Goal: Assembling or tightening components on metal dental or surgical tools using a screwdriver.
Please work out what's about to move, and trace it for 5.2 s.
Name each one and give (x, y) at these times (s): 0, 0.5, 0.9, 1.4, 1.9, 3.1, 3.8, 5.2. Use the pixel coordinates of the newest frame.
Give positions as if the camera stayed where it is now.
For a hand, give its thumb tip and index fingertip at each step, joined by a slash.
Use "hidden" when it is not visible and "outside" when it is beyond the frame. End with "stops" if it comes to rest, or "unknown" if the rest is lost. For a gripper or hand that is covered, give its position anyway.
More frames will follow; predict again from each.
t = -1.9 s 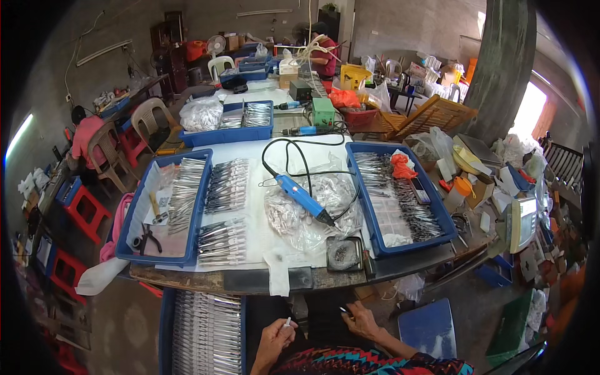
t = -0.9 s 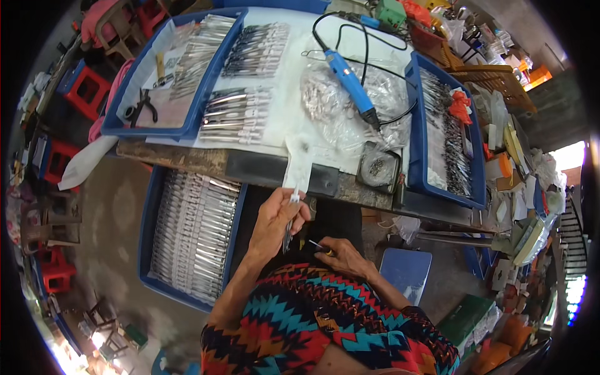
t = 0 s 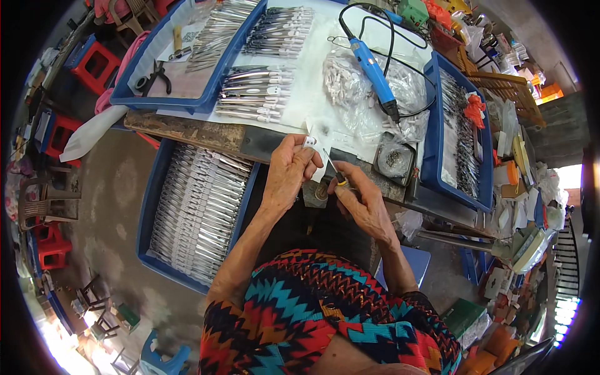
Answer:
small screwdriver with yellow and gray handle: (342, 182) (341, 177) (338, 178) (340, 180) (338, 175) (334, 199) (333, 196) (327, 193)
metal compass-like tool with white head: (306, 155) (307, 154) (309, 155) (311, 158) (315, 158) (307, 180) stops
left hand: (311, 147)/(315, 142) (314, 150)/(315, 147) (315, 154)/(315, 151) (314, 156)/(314, 152) (319, 160)/(314, 154) (309, 181)/(307, 179) stops
right hand: (338, 190)/(335, 164) (339, 188)/(337, 168) (338, 189)/(337, 172) (339, 192)/(341, 170) (338, 192)/(335, 171) (333, 209)/(332, 192) stops

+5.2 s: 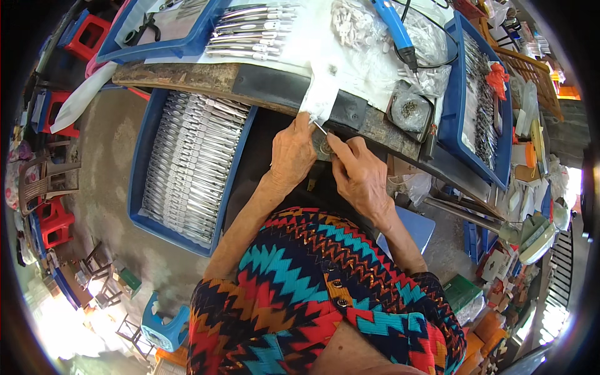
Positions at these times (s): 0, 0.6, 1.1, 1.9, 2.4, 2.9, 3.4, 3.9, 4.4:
small screwdriver with yellow and gray handle: (333, 141) (332, 140) (338, 148) (342, 151) (329, 181) (320, 178) (316, 179) (313, 179) hidden
metal compass-like tool with white head: (308, 124) (296, 140) (295, 139) (295, 140) (287, 142) (193, 155) (192, 130) (197, 134) (204, 130)
left hand: (313, 129)/(308, 122) (314, 130)/(310, 124) (311, 128)/(310, 121) (317, 125)/(310, 116) (296, 144)/(285, 135) (188, 140)/(187, 138) (199, 123)/(197, 126) (206, 128)/(204, 130) (209, 131)/(200, 132)
right hand: (340, 160)/(333, 138) (339, 164)/(331, 136) (337, 151)/(331, 140) (347, 154)/(337, 140) (335, 187)/(324, 173) (320, 179)/(314, 172) (315, 181)/(310, 174) (313, 181)/(309, 174) unknown

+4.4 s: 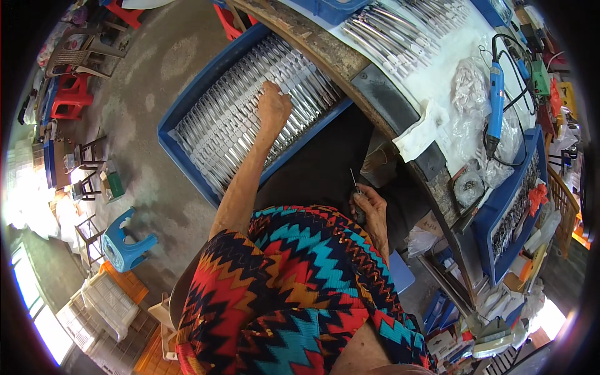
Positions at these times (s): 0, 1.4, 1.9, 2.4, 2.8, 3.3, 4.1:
small screwdriver with yellow and gray handle: hidden (352, 192) (351, 194) (355, 193) (356, 196) (360, 199) (405, 190)
metal compass-like tool with white head: hidden hidden hidden (407, 115) (389, 157) (391, 152) (393, 152)
left hand: (283, 94)/(275, 90) (406, 51)/(418, 46) (408, 46)/(420, 41) (406, 118)/(412, 106) (394, 161)/(393, 154) (397, 156)/(396, 158) (391, 156)/(395, 147)

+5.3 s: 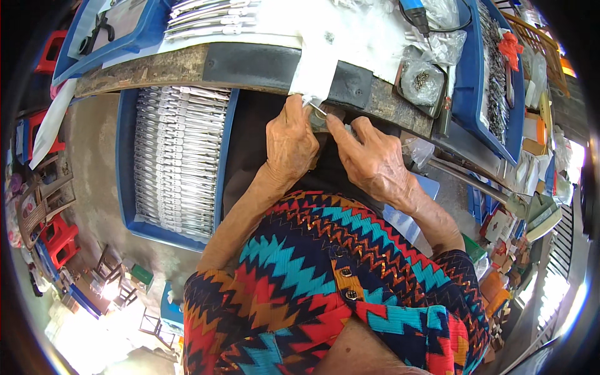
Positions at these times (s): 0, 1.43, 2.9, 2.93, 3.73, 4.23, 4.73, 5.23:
metal compass-like tool with white head: (306, 105) (304, 104) (302, 98) (302, 99) (290, 124) stops
right hand: (348, 148)/(334, 118) (343, 132)/(333, 123) (338, 138)/(335, 118) (338, 139)/(334, 119) (342, 145)/(331, 117) (342, 138)/(330, 119) (338, 137)/(334, 122) (339, 129)/(334, 125)

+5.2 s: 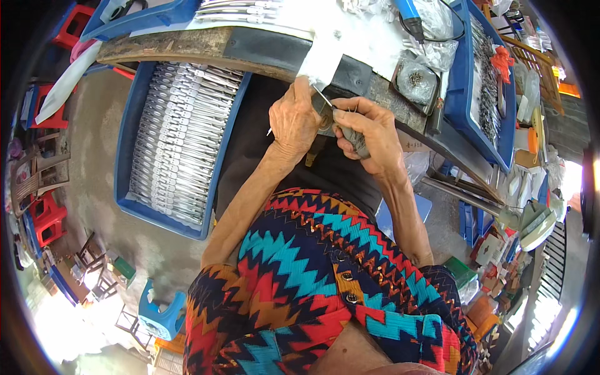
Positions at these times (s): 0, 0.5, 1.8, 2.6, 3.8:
small screwdriver with yellow and gray handle: (339, 115) (338, 115) (338, 116) (332, 110) (308, 132)
metal compass-like tool with white head: (292, 108) (288, 106) (304, 90) (307, 89) (263, 134)
left hand: (309, 94)/(307, 85) (306, 92)/(302, 86) (305, 93)/(302, 85) (306, 92)/(305, 84) (263, 119)/(273, 109)
right hand: (340, 113)/(335, 110) (339, 118)/(331, 110) (332, 123)/(329, 110) (334, 118)/(327, 106) (301, 141)/(300, 137)

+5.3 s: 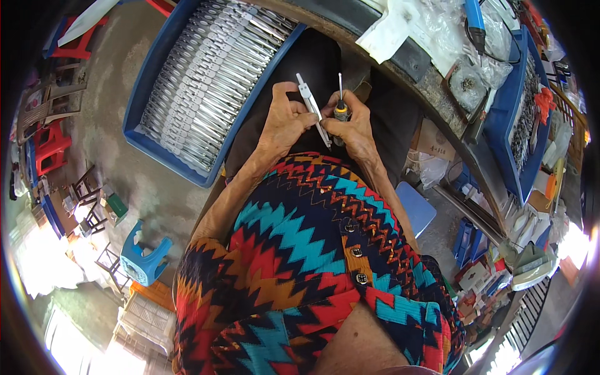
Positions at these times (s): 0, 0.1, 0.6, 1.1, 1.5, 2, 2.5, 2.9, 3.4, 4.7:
metal compass-like tool with white head: (313, 110) (313, 111) (312, 118) (238, 60) (202, 49) (200, 39) (204, 41) hidden hidden hidden
left hand: (317, 117)/(301, 91) (316, 117)/(299, 89) (312, 110)/(306, 93) (216, 75)/(221, 75) (205, 59)/(203, 58) (207, 39)/(198, 40) (209, 37)/(200, 38) (207, 40)/(201, 38) (203, 41)/(200, 36) outside

